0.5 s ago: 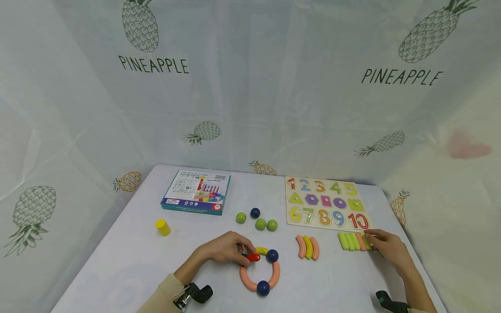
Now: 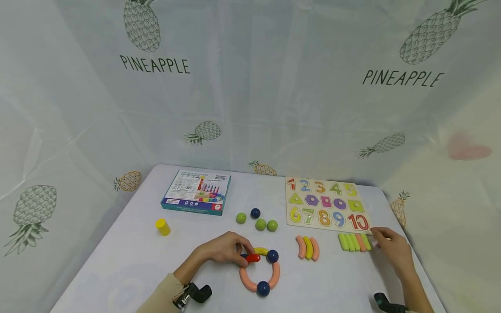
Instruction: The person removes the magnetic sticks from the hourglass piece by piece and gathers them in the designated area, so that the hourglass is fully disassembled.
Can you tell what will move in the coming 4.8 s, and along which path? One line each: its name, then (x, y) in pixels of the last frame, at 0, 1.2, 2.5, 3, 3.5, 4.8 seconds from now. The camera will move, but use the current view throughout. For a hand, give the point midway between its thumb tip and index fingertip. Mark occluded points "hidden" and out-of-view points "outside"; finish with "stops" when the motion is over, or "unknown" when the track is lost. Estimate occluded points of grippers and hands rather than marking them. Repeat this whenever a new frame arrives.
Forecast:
short red magnetic stick: (253, 258) (253, 258) (273, 247) (359, 219) (379, 240) (372, 243)
right hand: (378, 232) (263, 267) (275, 250) (360, 219) (383, 238) (377, 237)

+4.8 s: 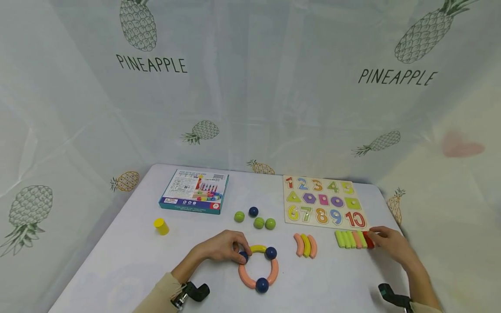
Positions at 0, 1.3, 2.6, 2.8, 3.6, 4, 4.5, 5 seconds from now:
dark blue magnetic ball: (261, 284) (259, 283) (258, 286) (259, 286) (262, 291) (262, 277) (270, 209) (266, 211)
left hand: (249, 263) (252, 286) stops
right hand: (373, 234) (266, 287) (257, 294) (257, 294) (261, 298) (263, 280) (270, 214) (267, 214)

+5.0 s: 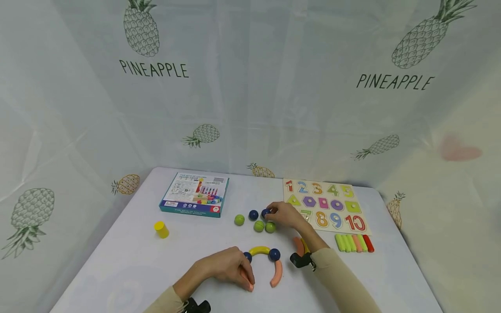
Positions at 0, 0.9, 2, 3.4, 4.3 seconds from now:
curved pink magnetic stick: (246, 279) (246, 280) (246, 278) (246, 279) (320, 232)
left hand: (253, 291) (253, 291) (254, 262) stops
right hand: (267, 217) (270, 216) (261, 251) (249, 290) (324, 232)

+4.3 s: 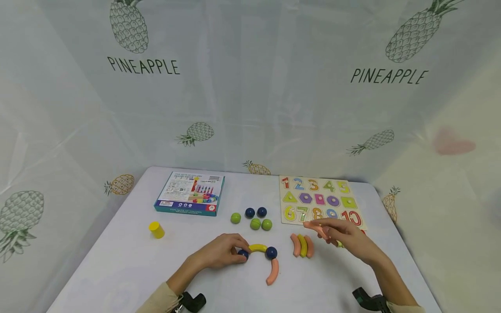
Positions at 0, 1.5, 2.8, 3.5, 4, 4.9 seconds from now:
dark blue magnetic ball: (243, 255) (242, 256) (241, 263) (243, 272) (242, 271) (247, 241)
curved pink magnetic stick: (316, 229) (315, 243) stops
curved yellow magnetic stick: (258, 248) (258, 248) (258, 248) (255, 254) (254, 254) (244, 260)
left hand: (250, 261) (249, 261) (247, 262) (251, 262) (250, 262) (241, 268)
right hand: (321, 229) (317, 246) (286, 259) (249, 280) (241, 281) (249, 247)

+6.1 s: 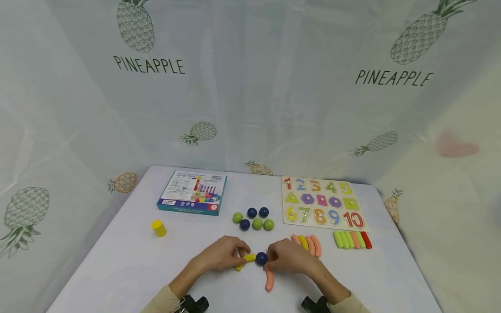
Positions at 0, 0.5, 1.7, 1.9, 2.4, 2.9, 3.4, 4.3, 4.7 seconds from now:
dark blue magnetic ball: (261, 258) (253, 258) stops
curved pink magnetic stick: (270, 278) (270, 272) (310, 245) (322, 245) stops
curved yellow magnetic stick: (246, 259) (238, 273) (239, 273) (239, 273) (239, 273) (240, 274) (240, 274) (245, 277) (249, 276)
right hand: (269, 271) (261, 267) (303, 239) (317, 240) (321, 243) (320, 243) (320, 243) (309, 240) (275, 261)

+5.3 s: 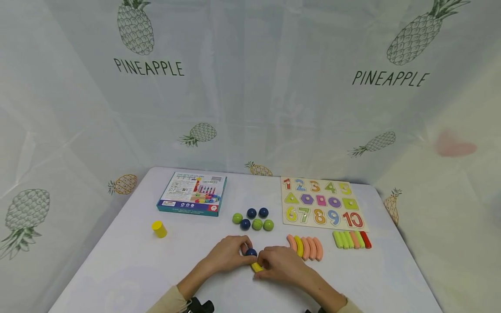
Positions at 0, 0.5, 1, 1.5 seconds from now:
dark blue magnetic ball: (250, 254) (252, 255) (237, 241) hidden
curved yellow magnetic stick: (257, 267) (262, 265) (282, 248) hidden
left hand: (255, 259) (255, 260) (241, 246) unknown
right hand: (259, 277) (262, 274) (283, 256) unknown

